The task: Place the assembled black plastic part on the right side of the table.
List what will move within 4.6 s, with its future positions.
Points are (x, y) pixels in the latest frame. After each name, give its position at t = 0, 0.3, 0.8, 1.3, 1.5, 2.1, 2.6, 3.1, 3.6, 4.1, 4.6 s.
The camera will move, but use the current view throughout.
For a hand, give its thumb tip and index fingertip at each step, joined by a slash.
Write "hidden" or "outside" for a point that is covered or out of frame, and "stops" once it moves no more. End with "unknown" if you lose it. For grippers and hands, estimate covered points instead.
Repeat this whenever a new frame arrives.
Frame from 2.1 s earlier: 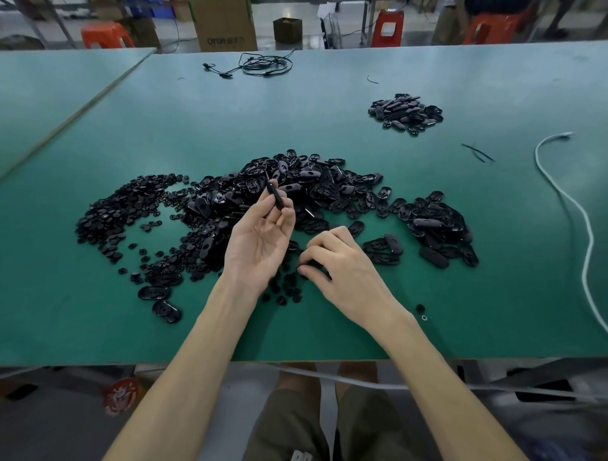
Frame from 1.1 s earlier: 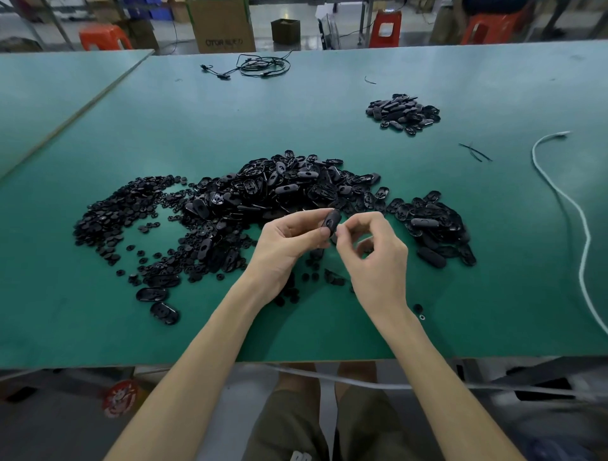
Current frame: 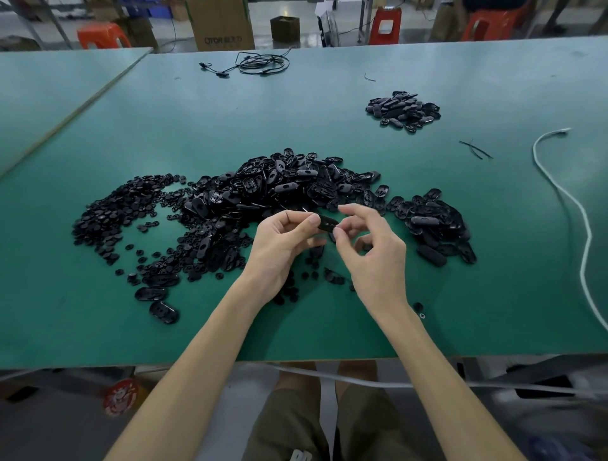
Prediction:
black oval plastic shell: (326, 224) (325, 224) (328, 226) (328, 225) (332, 225) (334, 220) (334, 222) (330, 227) (328, 232) (331, 232) (421, 221)
left hand: (316, 221)/(318, 223) (321, 225)/(315, 228) (328, 235)/(319, 233) (326, 229)/(319, 229) (321, 225)/(320, 227) (323, 224)/(322, 223) (328, 230)/(330, 221) (327, 231)/(333, 225) (325, 233)/(331, 226) (326, 231)/(331, 222) (316, 227)/(326, 214)
right hand: (338, 229)/(338, 212) (338, 231)/(334, 226) (340, 230)/(337, 225) (342, 228)/(336, 221) (343, 227)/(336, 217) (341, 225)/(340, 208) (340, 225)/(341, 212) (337, 229)/(335, 217) (340, 232)/(335, 229) (342, 230)/(334, 227) (404, 230)/(435, 207)

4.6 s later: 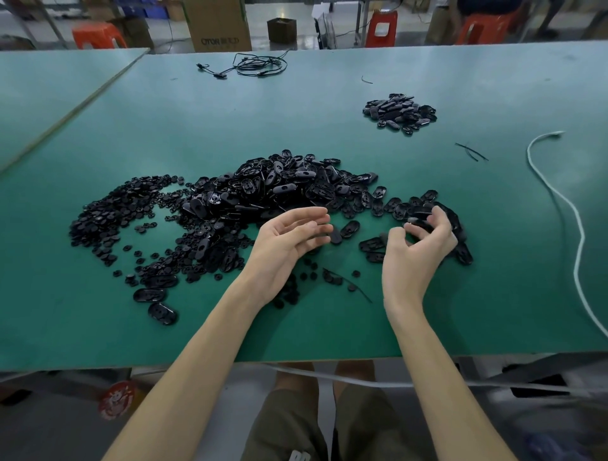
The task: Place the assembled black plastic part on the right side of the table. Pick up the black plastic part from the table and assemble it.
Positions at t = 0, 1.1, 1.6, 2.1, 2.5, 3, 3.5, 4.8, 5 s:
black oval plastic shell: (371, 244) (371, 244) (371, 244) (371, 244) (364, 239) (355, 232) (345, 224) (315, 212) (315, 214)
small black round button: hidden hidden hidden hidden hidden hidden hidden (315, 245) (325, 232)
left hand: (314, 227)/(324, 214) (301, 220)/(310, 205) (325, 236)/(329, 217) (309, 227)/(316, 208) (295, 221)/(300, 201) (295, 222)/(301, 203) (315, 228)/(321, 212) (308, 220)/(314, 207) (312, 225)/(317, 210)
right hand: (401, 231)/(431, 207) (359, 220)/(351, 223) (349, 219)/(345, 213) (391, 233)/(425, 202) (366, 233)/(372, 205) (364, 230)/(367, 217) (363, 222)/(362, 217) (315, 248)/(322, 249) (326, 237)/(329, 234)

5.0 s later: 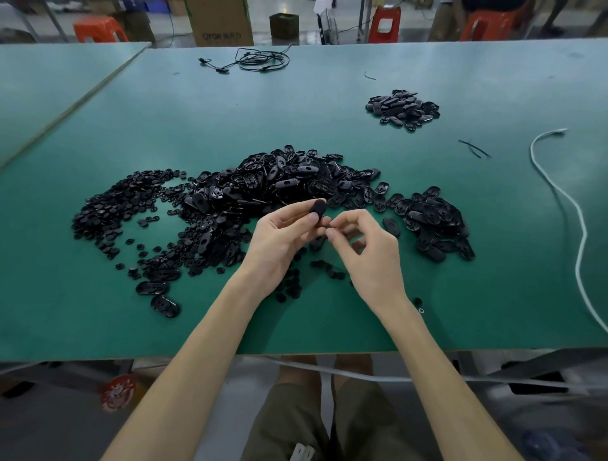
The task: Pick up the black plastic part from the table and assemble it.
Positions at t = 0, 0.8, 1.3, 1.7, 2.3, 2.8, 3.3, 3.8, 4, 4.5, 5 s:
black oval plastic shell: (318, 209) (323, 211) (317, 211) (327, 219) (331, 221) (332, 221) (328, 218) (333, 217) (334, 219) (336, 224) (335, 226)
small black round button: (328, 227) (338, 224) (339, 223) (338, 221) hidden hidden hidden hidden hidden hidden hidden
left hand: (315, 220)/(320, 205) (319, 221)/(324, 210) (321, 220)/(322, 197) (316, 216)/(324, 210) (322, 217)/(327, 215) (327, 225)/(330, 219) (324, 228)/(325, 218) (326, 228)/(332, 210) (327, 225)/(335, 212) (331, 229)/(338, 218) (329, 230)/(336, 221)
right hand: (328, 232)/(331, 229) (336, 229)/(337, 219) (336, 229)/(338, 217) (337, 226)/(340, 218) (335, 229)/(338, 222) (339, 229)/(341, 225) (340, 226)/(335, 208) (351, 218)/(345, 204) (351, 219)/(342, 208) (350, 218)/(338, 211) (349, 219)/(338, 212)

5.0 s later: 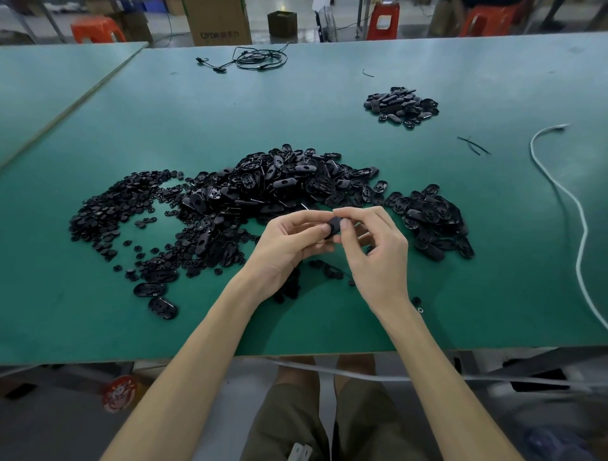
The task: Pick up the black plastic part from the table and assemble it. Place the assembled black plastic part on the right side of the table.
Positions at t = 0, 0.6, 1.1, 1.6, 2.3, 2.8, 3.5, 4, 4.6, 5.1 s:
black oval plastic shell: (333, 226) (328, 232) (333, 232) (371, 208) (419, 217) stops
black oval plastic shell: hidden hidden hidden hidden (315, 237) (313, 248) (326, 247) (335, 234) (335, 229) (327, 218)
left hand: (327, 230)/(335, 221) (324, 233)/(334, 226) (330, 231)/(336, 222) (320, 219)/(328, 205) (282, 206)/(288, 187) (282, 206)/(284, 189) (299, 215)/(305, 195) (319, 228)/(327, 209) (333, 231)/(336, 223) (322, 219)/(326, 214)
right hand: (347, 219)/(336, 213) (340, 227)/(330, 221) (346, 227)/(330, 225) (379, 218)/(375, 194) (350, 223)/(350, 205) (318, 245)/(317, 228) (315, 249)/(319, 240) (323, 232)/(336, 222) (343, 214)/(341, 224) (335, 222)/(335, 225)

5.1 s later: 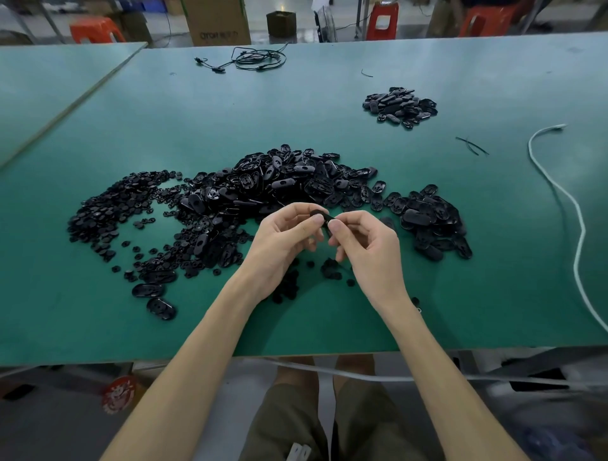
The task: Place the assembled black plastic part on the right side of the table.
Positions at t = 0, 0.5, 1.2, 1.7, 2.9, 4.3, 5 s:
black oval plastic shell: (325, 219) (284, 188) (319, 215) (314, 216) (329, 226) stops
left hand: (320, 220)/(325, 215) (282, 197)/(281, 194) (308, 220)/(315, 206) (316, 218)/(316, 211) (330, 237)/(332, 216) (323, 234)/(326, 225) (326, 232)/(327, 223)
right hand: (333, 223)/(333, 226) (301, 266)/(309, 260) (339, 226)/(335, 221) (328, 235)/(324, 230) (339, 227)/(337, 224) stops

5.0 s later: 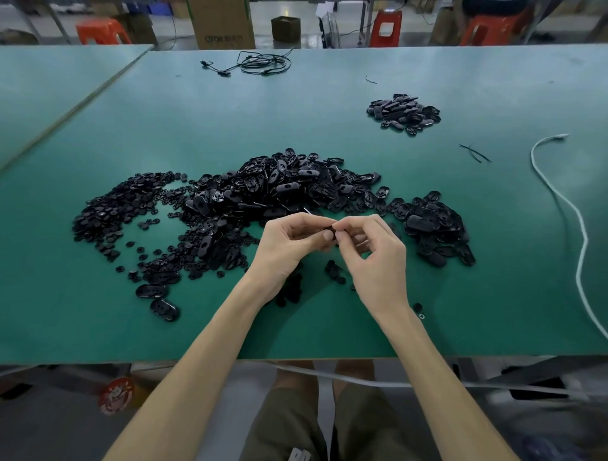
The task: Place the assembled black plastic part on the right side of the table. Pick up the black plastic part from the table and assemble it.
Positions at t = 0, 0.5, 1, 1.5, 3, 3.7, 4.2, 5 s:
black oval plastic shell: (333, 234) (354, 216) (385, 218) (414, 219) stops
black oval plastic shell: hidden hidden (314, 224) (315, 226) (275, 197) (313, 193) (317, 206) (328, 206)
left hand: (330, 236)/(331, 227) (316, 225)/(320, 206) (295, 227)/(307, 198) (308, 228)/(313, 222) (277, 202)/(288, 197) (306, 198)/(317, 191) (309, 213)/(318, 199) (319, 216)/(324, 210)
right hand: (342, 234)/(337, 230) (365, 222)/(360, 205) (392, 230)/(428, 202) (334, 238)/(333, 231) (303, 261)/(308, 261) (325, 238)/(330, 240) (339, 217)/(335, 210) (340, 217)/(340, 206)

